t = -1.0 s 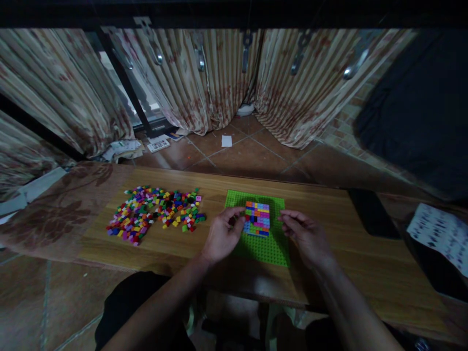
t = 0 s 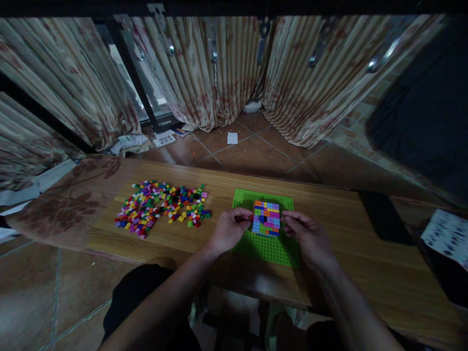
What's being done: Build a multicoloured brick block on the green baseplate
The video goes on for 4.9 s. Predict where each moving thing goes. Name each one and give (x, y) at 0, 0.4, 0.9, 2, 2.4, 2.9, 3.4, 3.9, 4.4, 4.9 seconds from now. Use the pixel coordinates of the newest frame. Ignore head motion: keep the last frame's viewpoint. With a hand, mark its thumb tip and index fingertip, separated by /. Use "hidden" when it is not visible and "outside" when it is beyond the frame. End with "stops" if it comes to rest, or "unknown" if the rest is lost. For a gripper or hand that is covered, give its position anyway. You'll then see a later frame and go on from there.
small red brick: (250, 218) (251, 216) (245, 209) (255, 215) stops
left hand: (250, 224)/(255, 218) (251, 222)/(255, 220) (250, 215)/(246, 209) (255, 218)/(257, 214) (258, 220)/(259, 215) (254, 219)/(254, 216) (256, 215)/(255, 220) (256, 214)/(255, 219) (257, 214)/(256, 219) (216, 191)/(219, 197)

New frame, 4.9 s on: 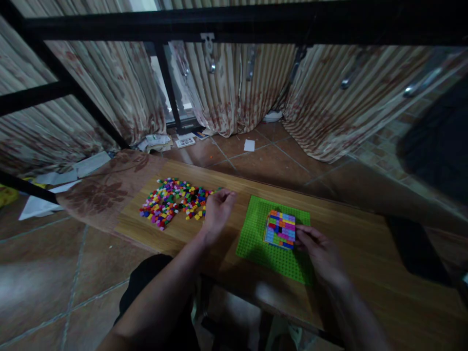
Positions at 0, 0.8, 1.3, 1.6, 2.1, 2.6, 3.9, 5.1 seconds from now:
small dark brick: hidden hidden hidden hidden hidden (235, 205) (278, 227) (272, 224)
left hand: (235, 195)/(237, 201) (213, 211)/(218, 208) (212, 209)/(216, 211) (218, 200)/(219, 203) (225, 210)/(225, 213) (236, 209)/(240, 208) (275, 231)/(279, 234) (271, 227)/(273, 220)

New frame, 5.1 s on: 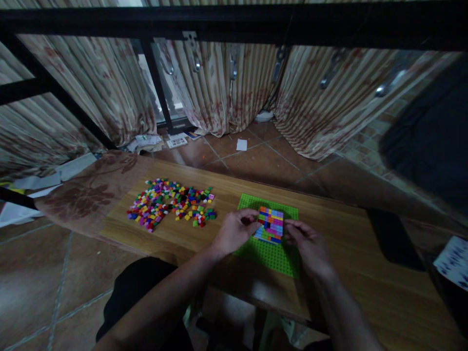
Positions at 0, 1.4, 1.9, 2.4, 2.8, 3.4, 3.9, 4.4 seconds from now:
left hand: (260, 224)/(261, 217) (251, 212)/(253, 215) (259, 226)/(261, 216) unknown
right hand: (287, 224)/(284, 223) (284, 220)/(292, 210) (290, 228)/(282, 216) (290, 240)/(269, 224) (317, 270)/(299, 253) (325, 278)/(305, 261) (334, 289)/(318, 271) (333, 292)/(319, 276)

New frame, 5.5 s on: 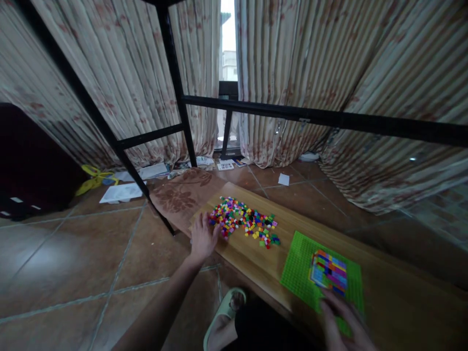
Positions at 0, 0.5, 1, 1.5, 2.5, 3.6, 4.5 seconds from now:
small yellow brick: hidden hidden hidden hidden hidden (327, 282) (320, 268)
left hand: (219, 225)/(208, 212) (229, 201)/(225, 192) (241, 206)/(244, 200) (222, 216)/(220, 207) (244, 229)/(237, 217) (325, 283)/(330, 283) (322, 269)/(327, 270)

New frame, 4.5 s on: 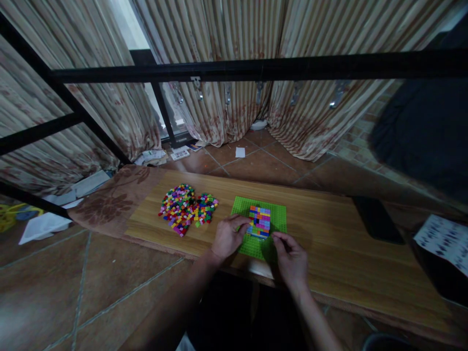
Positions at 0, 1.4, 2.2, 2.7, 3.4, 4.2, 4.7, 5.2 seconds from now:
left hand: (249, 225)/(254, 225) (246, 221)/(249, 219) (250, 221)/(252, 222) (248, 221)/(251, 222) (253, 221)/(252, 221) (246, 221)/(247, 221) (186, 240)/(188, 233) (182, 233)/(184, 225)
right hand: (276, 238)/(272, 235) (272, 236)/(268, 225) (265, 237)/(258, 226) (265, 236)/(258, 226) (264, 237)/(262, 224) (268, 240)/(264, 224) (216, 238)/(211, 233) (209, 222)/(211, 220)

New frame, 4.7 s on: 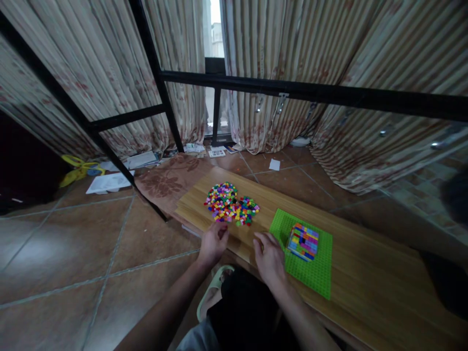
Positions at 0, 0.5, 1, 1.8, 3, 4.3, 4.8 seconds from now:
left hand: (228, 232)/(229, 227) (223, 225)/(226, 219) (224, 225)/(226, 218) (291, 263)/(298, 254) (245, 237)/(248, 232) (260, 244)/(263, 244) (291, 283)/(300, 291)
right hand: (258, 240)/(253, 234) (249, 223)/(250, 222) (250, 221)/(249, 221) (299, 259)/(295, 265) (269, 242)/(263, 238) (264, 239)/(257, 237) (288, 287)/(287, 275)

